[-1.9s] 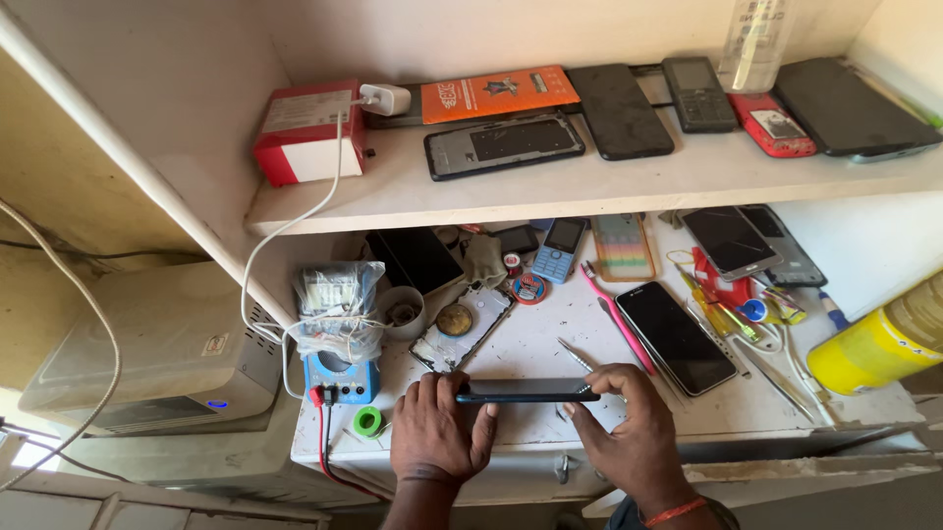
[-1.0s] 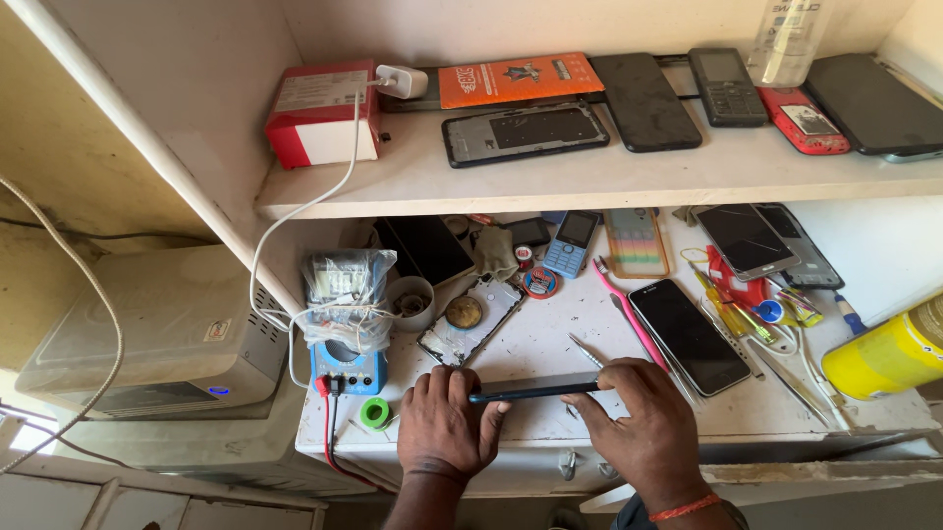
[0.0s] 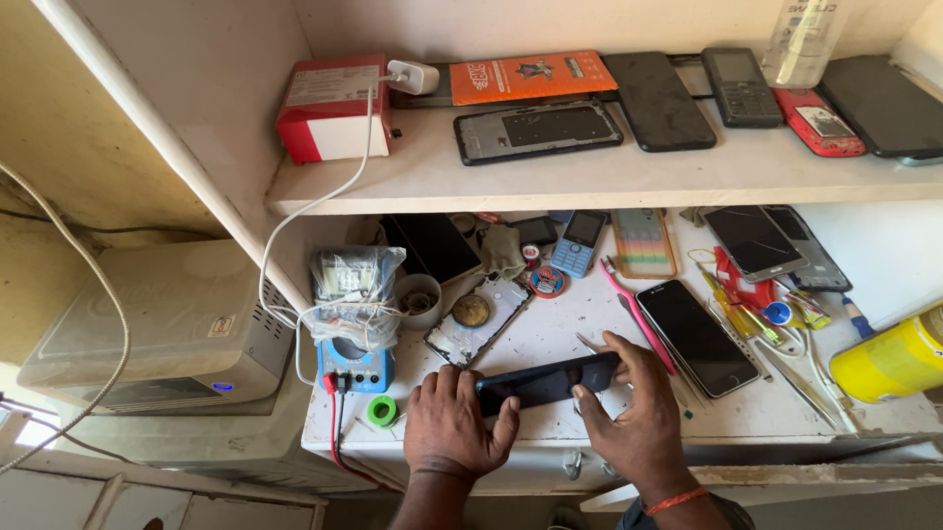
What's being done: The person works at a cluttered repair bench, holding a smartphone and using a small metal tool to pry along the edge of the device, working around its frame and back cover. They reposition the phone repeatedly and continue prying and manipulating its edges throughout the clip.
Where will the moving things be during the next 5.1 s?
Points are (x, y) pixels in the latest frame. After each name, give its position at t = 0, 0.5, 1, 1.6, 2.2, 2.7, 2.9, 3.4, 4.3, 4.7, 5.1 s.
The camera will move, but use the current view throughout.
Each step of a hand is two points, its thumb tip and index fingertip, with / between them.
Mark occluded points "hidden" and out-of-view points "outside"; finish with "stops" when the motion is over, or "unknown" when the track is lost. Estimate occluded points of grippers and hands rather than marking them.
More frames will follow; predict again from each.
black smartphone with dark blue frame: (545, 383) (548, 394) (544, 392) (538, 381) (540, 376) (541, 371) (542, 374) (534, 374) stops
left hand: (511, 401)/(476, 385) (506, 407)/(479, 386) (509, 406)/(476, 368) (499, 399)/(470, 356) (501, 390)/(468, 349) (493, 384)/(474, 345) (493, 386)/(476, 345) (481, 388)/(473, 342) (493, 386)/(473, 337) (479, 381)/(473, 338) (475, 383)/(469, 344)
right hand: (578, 392)/(607, 334) (581, 403)/(594, 384) (581, 401)/(572, 378) (574, 390)/(565, 367) (571, 383)/(565, 361) (575, 386)/(568, 357) (574, 390)/(572, 364) (567, 397)/(567, 364) stops

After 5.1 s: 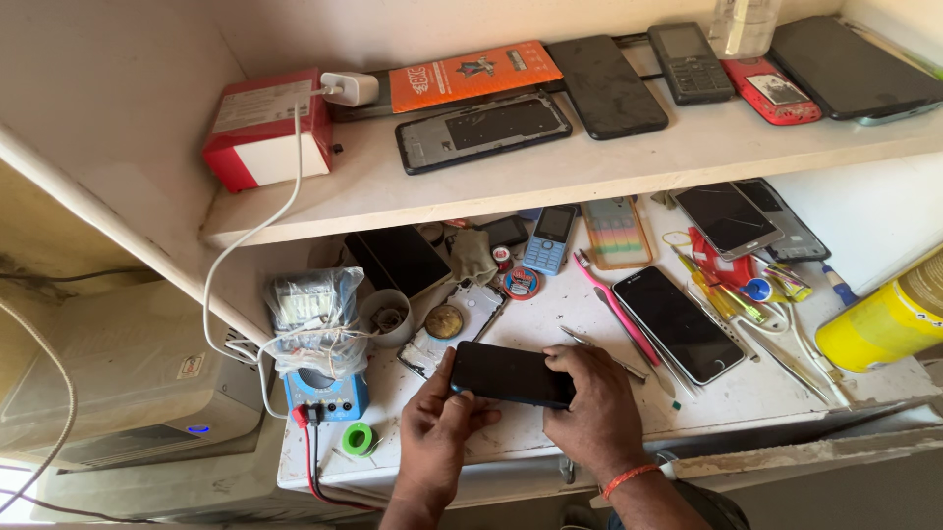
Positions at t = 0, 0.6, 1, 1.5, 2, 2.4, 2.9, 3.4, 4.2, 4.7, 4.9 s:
left hand: (463, 393)/(455, 353) (464, 393)/(452, 354) (471, 394)/(456, 353) (475, 394)/(457, 353) (480, 394)/(456, 352) (491, 396)/(456, 351) (470, 395)/(464, 349) (472, 384)/(465, 347) (476, 383)/(466, 350) (478, 387)/(465, 349) (492, 388)/(467, 347)

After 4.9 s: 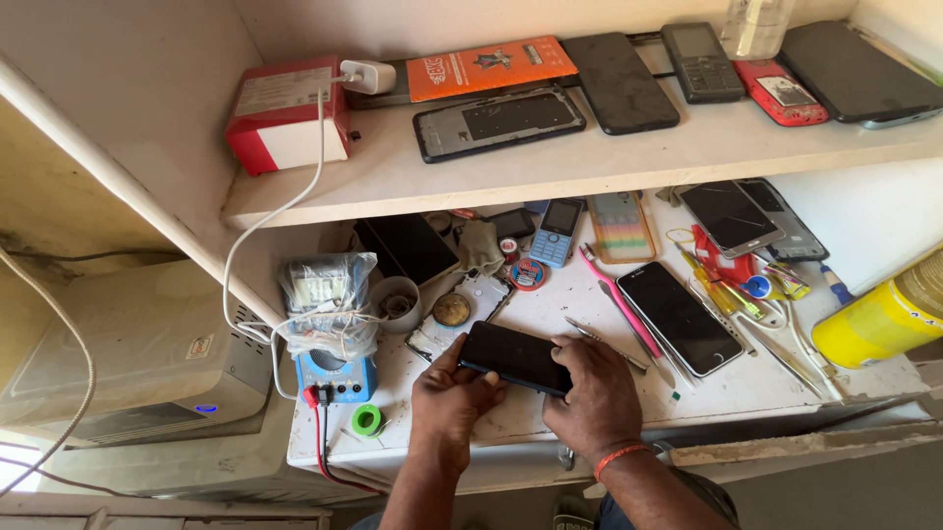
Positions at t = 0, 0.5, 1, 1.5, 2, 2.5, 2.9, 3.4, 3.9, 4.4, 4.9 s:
black smartphone with dark blue frame: (522, 359) (526, 362) (528, 362) (525, 357) (525, 357) (527, 356) (527, 355) (531, 358) (542, 367) (543, 364) (537, 360)
left hand: (494, 377)/(469, 337) (474, 377)/(470, 341) (479, 375)/(473, 341) (482, 369)/(469, 339) (487, 366)/(466, 336) (496, 373)/(468, 338) (497, 384)/(465, 336) (485, 377)/(474, 330) (483, 385)/(474, 341) (496, 396)/(474, 335) (490, 384)/(470, 332)
right hand: (558, 387)/(558, 355) (561, 384)/(559, 352) (560, 385)/(562, 353) (560, 386)/(560, 352) (558, 387)/(560, 352) (559, 382)/(560, 350) (562, 379)/(561, 347) (564, 376)/(565, 354) (576, 380)/(565, 351) (590, 386)/(565, 345) (592, 390)/(568, 327)

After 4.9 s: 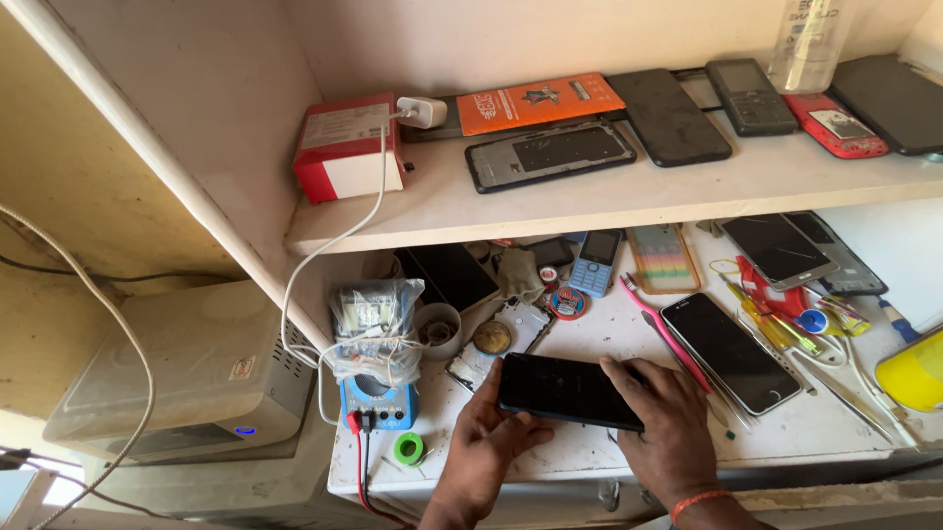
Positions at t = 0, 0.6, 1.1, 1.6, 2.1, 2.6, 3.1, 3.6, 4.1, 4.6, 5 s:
left hand: (526, 415)/(504, 361) (513, 404)/(500, 359) (512, 402)/(500, 359) (509, 401)/(505, 360) (514, 401)/(505, 359) (529, 406)/(502, 360) (511, 398)/(502, 359) (513, 398)/(501, 360) (513, 397)/(497, 363) (509, 395)/(498, 363) (506, 403)/(496, 363)
right hand: (631, 426)/(606, 359) (618, 419)/(611, 347) (619, 420)/(609, 349) (619, 426)/(605, 362) (619, 424)/(605, 363) (618, 425)/(605, 363) (614, 427)/(607, 362) stops

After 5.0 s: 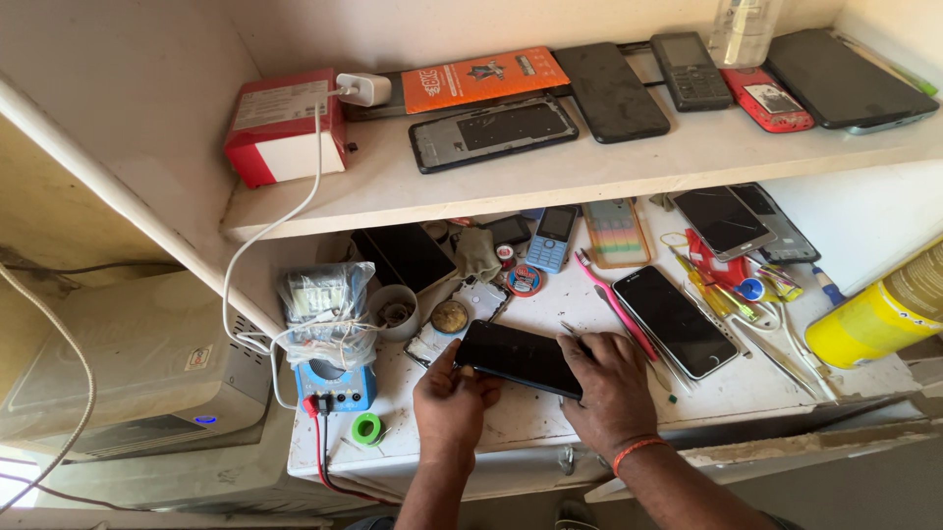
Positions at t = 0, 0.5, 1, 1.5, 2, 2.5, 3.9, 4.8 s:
black smartphone with dark blue frame: (522, 358) (517, 359) (515, 368) (512, 383) (543, 387) (577, 379) (574, 382) (571, 391)
left hand: (472, 379)/(462, 340) (458, 365)/(459, 336) (465, 392)/(450, 357) (469, 382)/(449, 358) (514, 390)/(519, 372) (512, 384)/(532, 385) (514, 387)/(518, 409) (564, 421)/(552, 406)
right hand: (570, 396)/(563, 335) (566, 396)/(560, 340) (566, 395)/(551, 342) (566, 411)/(537, 354) (552, 463)/(561, 343) (615, 459)/(573, 332) (626, 466)/(577, 336) (625, 475)/(565, 345)

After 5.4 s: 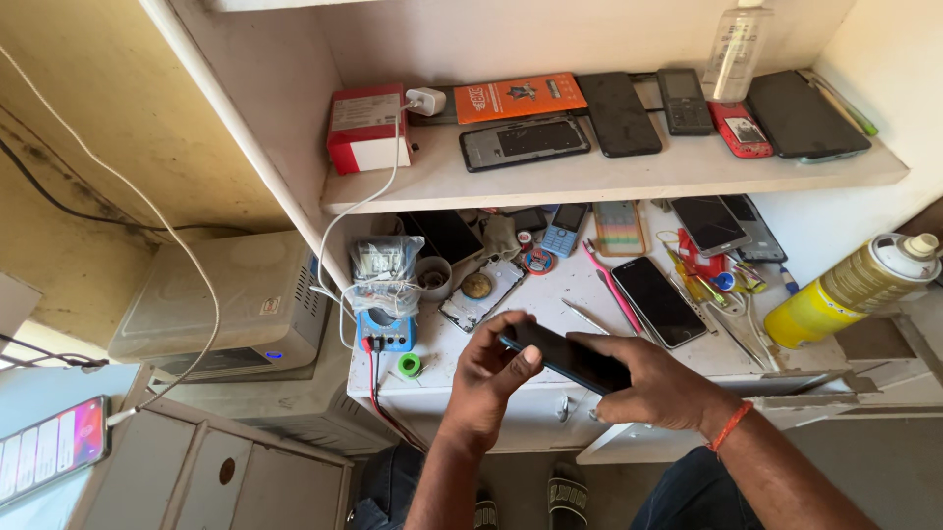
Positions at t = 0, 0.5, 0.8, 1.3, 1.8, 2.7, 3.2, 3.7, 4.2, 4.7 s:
black smartphone with dark blue frame: (566, 358) (548, 361) (534, 380) (535, 386) (546, 386) (543, 402) (505, 380) (519, 345) (527, 351) (527, 338)
thin metal pry tool: (651, 334) (651, 334) (651, 334) (651, 334) (651, 334) (651, 334) (651, 334) (647, 327) (616, 330) (598, 363)
left hand: (536, 353)/(525, 316) (489, 355)/(502, 343) (495, 350)/(511, 349) (493, 356)/(506, 354) (490, 363)/(502, 361) (490, 386)/(499, 385) (436, 367)/(473, 347) (486, 350)/(479, 336) (512, 379)/(521, 349) (514, 330)/(529, 358)
right hand: (607, 413)/(570, 351) (591, 376)/(609, 347) (564, 409)/(586, 392) (567, 416)/(584, 398) (584, 408)/(602, 394) (574, 419)/(599, 407) (645, 363)/(646, 347) (641, 346)/(650, 349) (632, 358)/(617, 350) (584, 373)/(576, 366)

